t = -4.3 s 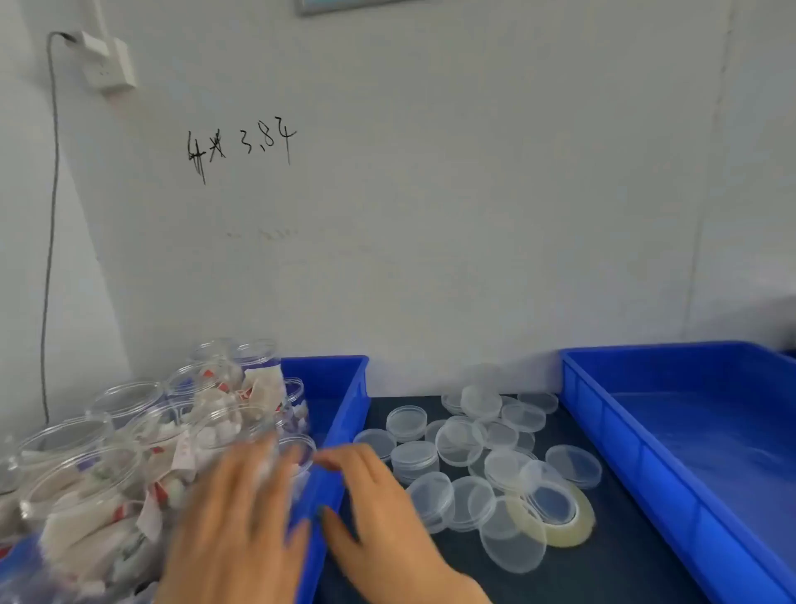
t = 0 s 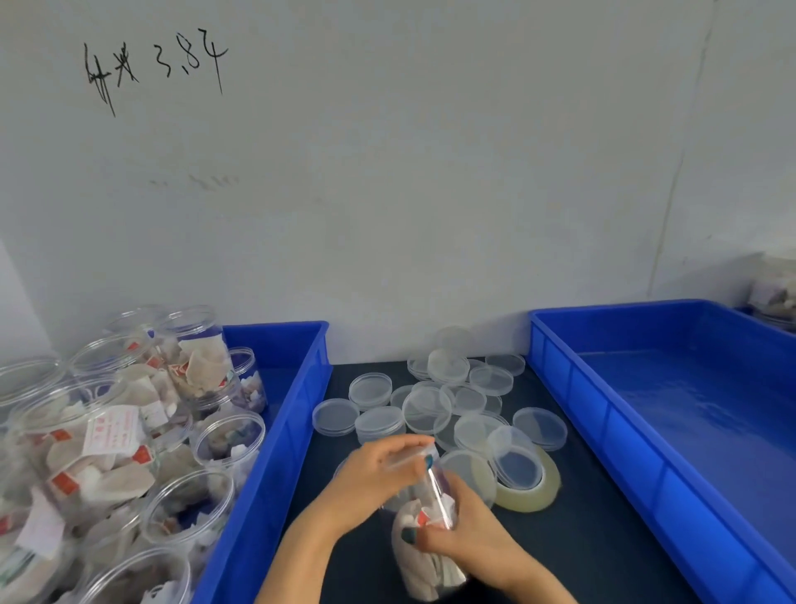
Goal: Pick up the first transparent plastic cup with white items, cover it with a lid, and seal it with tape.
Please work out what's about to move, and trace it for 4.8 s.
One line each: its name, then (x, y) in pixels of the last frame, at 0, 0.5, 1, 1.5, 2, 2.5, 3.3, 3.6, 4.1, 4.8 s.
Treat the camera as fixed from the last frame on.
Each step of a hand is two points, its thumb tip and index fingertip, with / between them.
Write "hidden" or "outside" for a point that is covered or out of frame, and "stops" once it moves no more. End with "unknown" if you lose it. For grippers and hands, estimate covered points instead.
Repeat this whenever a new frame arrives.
clear plastic cup with white sachets: hidden hidden hidden hidden hidden hidden (417, 493) (418, 495) (400, 496) (400, 496)
yellowish tape roll: (519, 477) (519, 477) (519, 477) (519, 477) (519, 477) (519, 477) (516, 473) (508, 464) (497, 465) (474, 546)

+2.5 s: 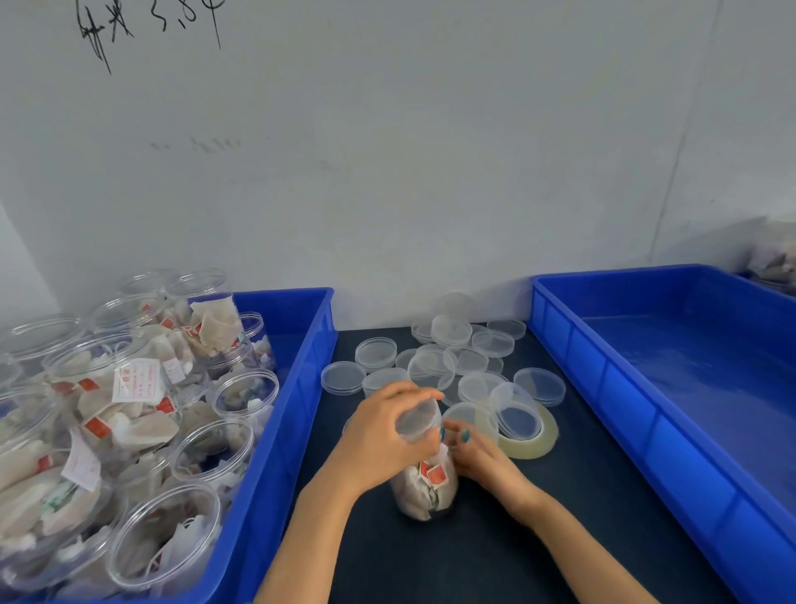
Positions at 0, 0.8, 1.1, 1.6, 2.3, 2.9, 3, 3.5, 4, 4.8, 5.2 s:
yellowish tape roll: (521, 428) (517, 427) (510, 417) (501, 413) (478, 487) (486, 497) (483, 499) (487, 505) (467, 488) (516, 402) (506, 380)

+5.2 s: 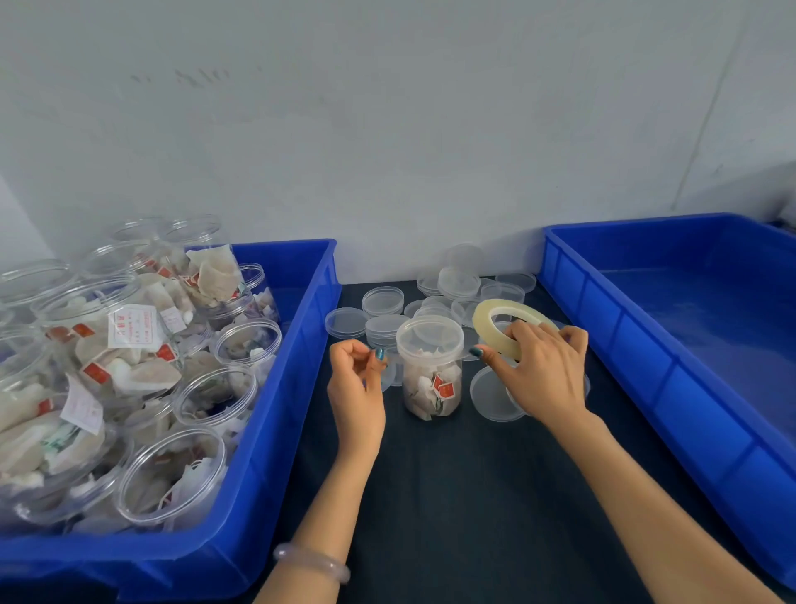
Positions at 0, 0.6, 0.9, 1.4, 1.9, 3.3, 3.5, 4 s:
clear plastic cup with white sachets: (432, 379) (438, 379) (430, 384) (419, 398) (419, 402) (423, 404) (419, 409) (418, 409)
translucent round plastic lid: (429, 336) (434, 332) (427, 332) (420, 339) (421, 347) stops
yellowish tape roll: (515, 330) (495, 335) (491, 333) (494, 348) (482, 357) (481, 353) (476, 356) (476, 329)
left hand: (375, 354)/(367, 352) (436, 357)/(413, 331) (444, 365)/(414, 328) (423, 361)/(408, 339) (407, 354)/(403, 332) (439, 386)/(407, 325) (457, 381)/(407, 322) (445, 369)/(419, 321)
right hand: (478, 340)/(511, 351) (477, 342)/(485, 328) (472, 335)/(473, 337) (454, 334)/(468, 345) (450, 360)/(441, 342) (450, 356)/(433, 336) (454, 351)/(428, 329) (463, 354)/(426, 323)

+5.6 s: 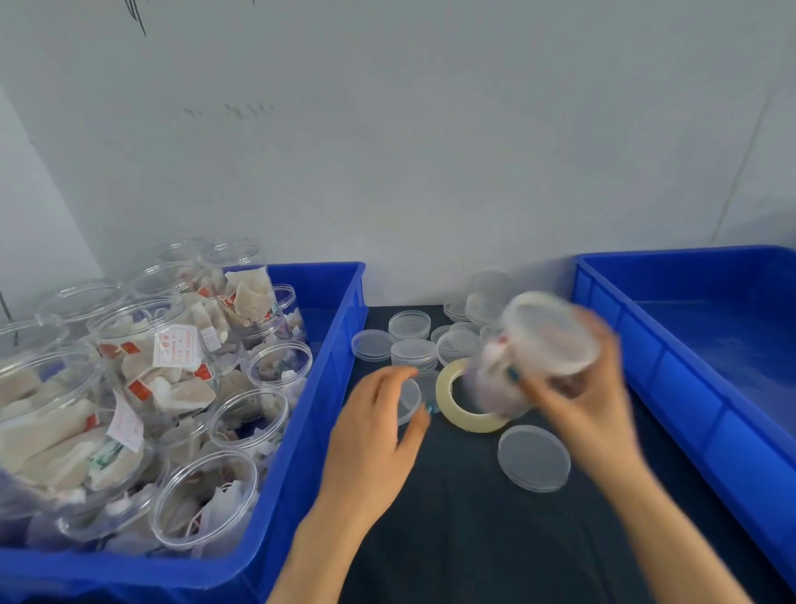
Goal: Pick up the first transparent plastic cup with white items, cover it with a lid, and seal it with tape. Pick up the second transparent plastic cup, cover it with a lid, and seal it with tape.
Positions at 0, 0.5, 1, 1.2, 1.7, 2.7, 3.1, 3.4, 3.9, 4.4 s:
yellowish tape roll: (473, 396) (473, 396) (473, 396) (473, 396) (473, 396) (488, 383) (512, 340) (508, 367) (530, 386) (523, 408)
clear plastic cup with white sachets: (206, 508) (206, 508) (206, 508) (204, 510) (222, 446) (443, 403) (450, 396) (442, 384) stops

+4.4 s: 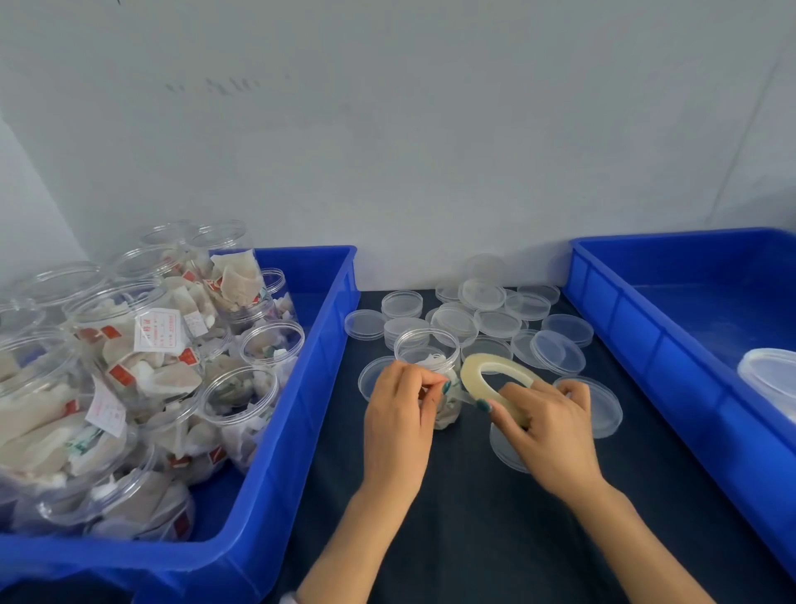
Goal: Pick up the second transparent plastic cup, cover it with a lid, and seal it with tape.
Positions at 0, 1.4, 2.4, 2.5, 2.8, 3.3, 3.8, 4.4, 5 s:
yellowish tape roll: (507, 390) (519, 478) (519, 478) (519, 478) (519, 478) (519, 478) (519, 478) (522, 481) (519, 402)
clear plastic cup with white sachets: (432, 374) (433, 387) (454, 375) (454, 375) (448, 380) (490, 396) (455, 380) (442, 400) (433, 390)
translucent round plastic lid: (379, 379) (433, 346) (437, 336) (436, 335) (431, 339) (460, 332) (447, 324) (437, 357) (429, 355)
left hand: (436, 385)/(432, 383) (453, 367)/(440, 310) (446, 332)/(453, 306) (442, 327)/(451, 311) (441, 317)/(441, 327) (485, 327)/(500, 319) (480, 311)/(477, 303) (468, 363)/(471, 342) (488, 410)/(486, 378)
right hand: (490, 396)/(515, 424) (410, 399)/(439, 364) (425, 406)/(455, 336) (426, 403)/(456, 332) (435, 404)/(462, 341) (467, 359)/(433, 373) (427, 384)/(444, 356) (502, 561)/(500, 486) (518, 436)/(510, 437)

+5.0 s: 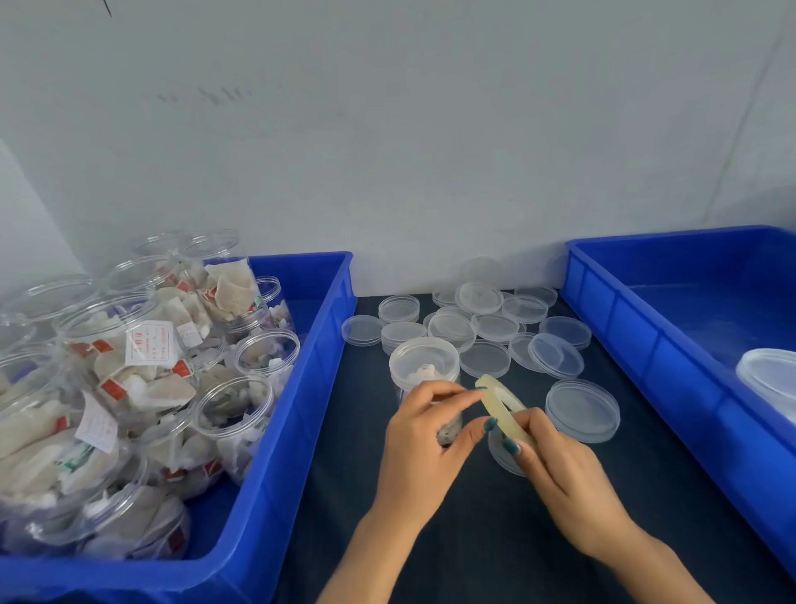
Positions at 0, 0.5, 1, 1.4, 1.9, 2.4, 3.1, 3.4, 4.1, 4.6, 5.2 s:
yellowish tape roll: (507, 415) (519, 414) (520, 371) (506, 358) (491, 358) (519, 357) (509, 419) (522, 426) (508, 370) (497, 373) (488, 372)
clear plastic cup with white sachets: (429, 392) (429, 392) (429, 392) (429, 392) (428, 393) (432, 407) (434, 431) (441, 403) (436, 406) (445, 397) (421, 417)
translucent round plastic lid: (424, 361) (424, 361) (424, 361) (424, 361) (423, 355) (438, 357) (445, 370) (455, 350) (441, 350) (447, 337) (419, 356)
left hand: (484, 416)/(481, 384) (460, 408)/(459, 415) (380, 399)/(386, 403) (383, 377)/(385, 377) (423, 394)/(393, 349) (462, 392)/(422, 345) (440, 380)/(442, 369) (429, 347)/(431, 337) (463, 390)/(423, 346) (463, 379)/(427, 324) (435, 361)/(416, 339)
right hand: (514, 443)/(507, 443) (496, 431)/(503, 426) (473, 383)/(510, 401) (464, 368)/(498, 381) (455, 366)/(481, 366) (504, 368)/(501, 363) (471, 379)/(448, 364) (470, 363)/(455, 350) (480, 359)/(460, 347) (473, 354)/(454, 339) (476, 364)/(455, 333)

